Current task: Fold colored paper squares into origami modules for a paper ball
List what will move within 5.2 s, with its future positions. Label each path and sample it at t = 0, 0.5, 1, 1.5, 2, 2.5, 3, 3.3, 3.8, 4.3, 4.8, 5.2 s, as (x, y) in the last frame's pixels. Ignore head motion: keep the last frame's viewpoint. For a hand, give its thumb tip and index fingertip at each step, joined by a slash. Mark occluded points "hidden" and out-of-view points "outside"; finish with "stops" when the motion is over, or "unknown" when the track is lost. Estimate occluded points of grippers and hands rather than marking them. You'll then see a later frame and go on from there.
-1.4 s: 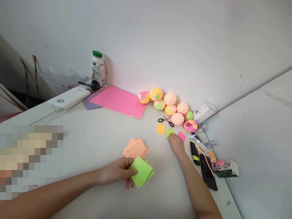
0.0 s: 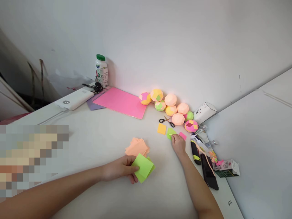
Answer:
stack of loose green paper squares: (143, 167) (143, 166) (142, 168) (138, 150) (143, 150) (143, 151) (143, 151) (143, 151) (143, 150) (151, 144) (161, 140) (170, 141)
stack of peach paper squares: (137, 147) (137, 147) (137, 147) (137, 147) (137, 147) (137, 147) (137, 147) (137, 147) (142, 139) (149, 137) (159, 134) (167, 135)
single green paper square: (172, 133) (176, 132) (143, 164) hidden hidden hidden hidden hidden hidden hidden hidden hidden
green sticky note pad: (171, 134) (171, 134) (171, 134) (171, 134) (171, 134) (171, 132) (174, 131) stops
left hand: (143, 168)/(145, 171) (142, 166)/(145, 168) (143, 164)/(143, 168) (134, 155)/(138, 151) (133, 160)/(138, 159) (133, 160)/(138, 159) (133, 160)/(138, 159) (134, 160)/(138, 159) (134, 157)/(139, 157) (145, 150)/(147, 151) (156, 144)/(157, 145) (165, 144)/(166, 145)
right hand: (173, 135)/(171, 138) (181, 133)/(179, 133) (147, 162)/(147, 156) (144, 150)/(142, 143) (159, 135)/(159, 126) (168, 136)/(169, 129) (169, 130)/(167, 128) (155, 131)/(155, 128) (161, 128)/(159, 127) (159, 148)/(156, 143) (163, 143)/(162, 137) (170, 143)/(169, 137)

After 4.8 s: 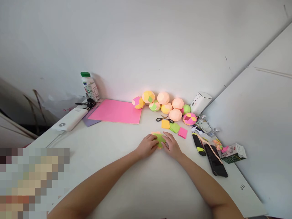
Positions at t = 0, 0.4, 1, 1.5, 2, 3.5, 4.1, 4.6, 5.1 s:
stack of loose green paper squares: (160, 139) (169, 138) stops
stack of peach paper squares: (156, 134) (165, 133) (163, 137) stops
single green paper square: hidden hidden hidden (168, 136) (148, 159) (149, 157) stops
left hand: (157, 144)/(158, 145) (166, 142)/(167, 142) (148, 164)/(152, 166) (149, 166)/(154, 166) (150, 154)/(153, 155) (151, 154)/(148, 161) stops
right hand: (163, 142)/(161, 136) (170, 140)/(169, 134) (168, 142)/(167, 137) (170, 139)/(167, 137) (149, 165)/(148, 165) (151, 158)/(156, 163) stops

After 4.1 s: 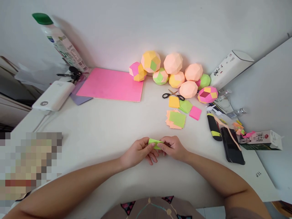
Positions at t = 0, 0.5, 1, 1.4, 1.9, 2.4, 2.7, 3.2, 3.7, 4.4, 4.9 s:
right hand: (158, 145)/(160, 149) (159, 146)/(160, 150) (159, 146)/(160, 150) (159, 146)/(161, 150) (159, 147)/(161, 150) (159, 147)/(163, 150) (159, 147)/(163, 150) (159, 146)/(163, 150) (159, 147)/(163, 150) (155, 148)/(157, 148) (162, 142)/(165, 143)

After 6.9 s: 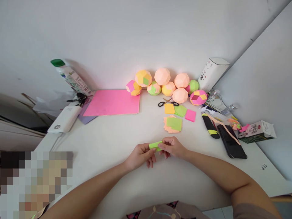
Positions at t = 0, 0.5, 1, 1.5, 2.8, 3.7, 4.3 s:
right hand: (158, 145)/(163, 150) (158, 145)/(162, 150) (158, 145)/(161, 149) (158, 146)/(161, 150) (156, 152)/(162, 153) (157, 152)/(161, 153) (163, 152)/(165, 150)

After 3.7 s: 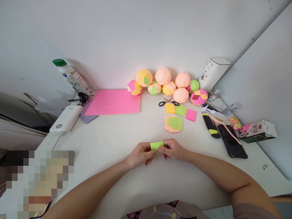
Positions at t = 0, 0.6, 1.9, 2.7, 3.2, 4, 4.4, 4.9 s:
left hand: (158, 151)/(156, 154) (156, 150)/(154, 152) (159, 149)/(155, 152) (159, 151)/(155, 153) (155, 148)/(151, 149) (155, 145)/(154, 146) (155, 145)/(155, 145) (152, 140)/(155, 144)
right hand: (158, 151)/(161, 152) (164, 151)/(166, 150) (159, 153)/(159, 153) (162, 153)/(162, 151) (161, 145)/(162, 141) (159, 149)/(160, 146) (160, 147)/(159, 143) (160, 148)/(158, 143)

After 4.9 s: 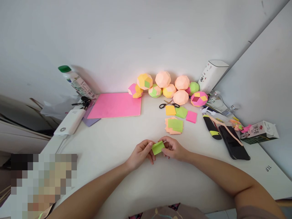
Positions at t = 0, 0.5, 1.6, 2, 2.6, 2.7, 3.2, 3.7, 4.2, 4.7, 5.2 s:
left hand: (153, 142)/(156, 146) (158, 149)/(159, 151) (157, 146)/(158, 151) (159, 147)/(158, 150) (157, 146)/(157, 149) (157, 146)/(158, 149) (158, 146)/(157, 150) stops
right hand: (161, 150)/(159, 145) (160, 145)/(161, 148) (160, 149)/(160, 151) (160, 148)/(160, 149) (159, 147)/(160, 146) (158, 147)/(161, 149) stops

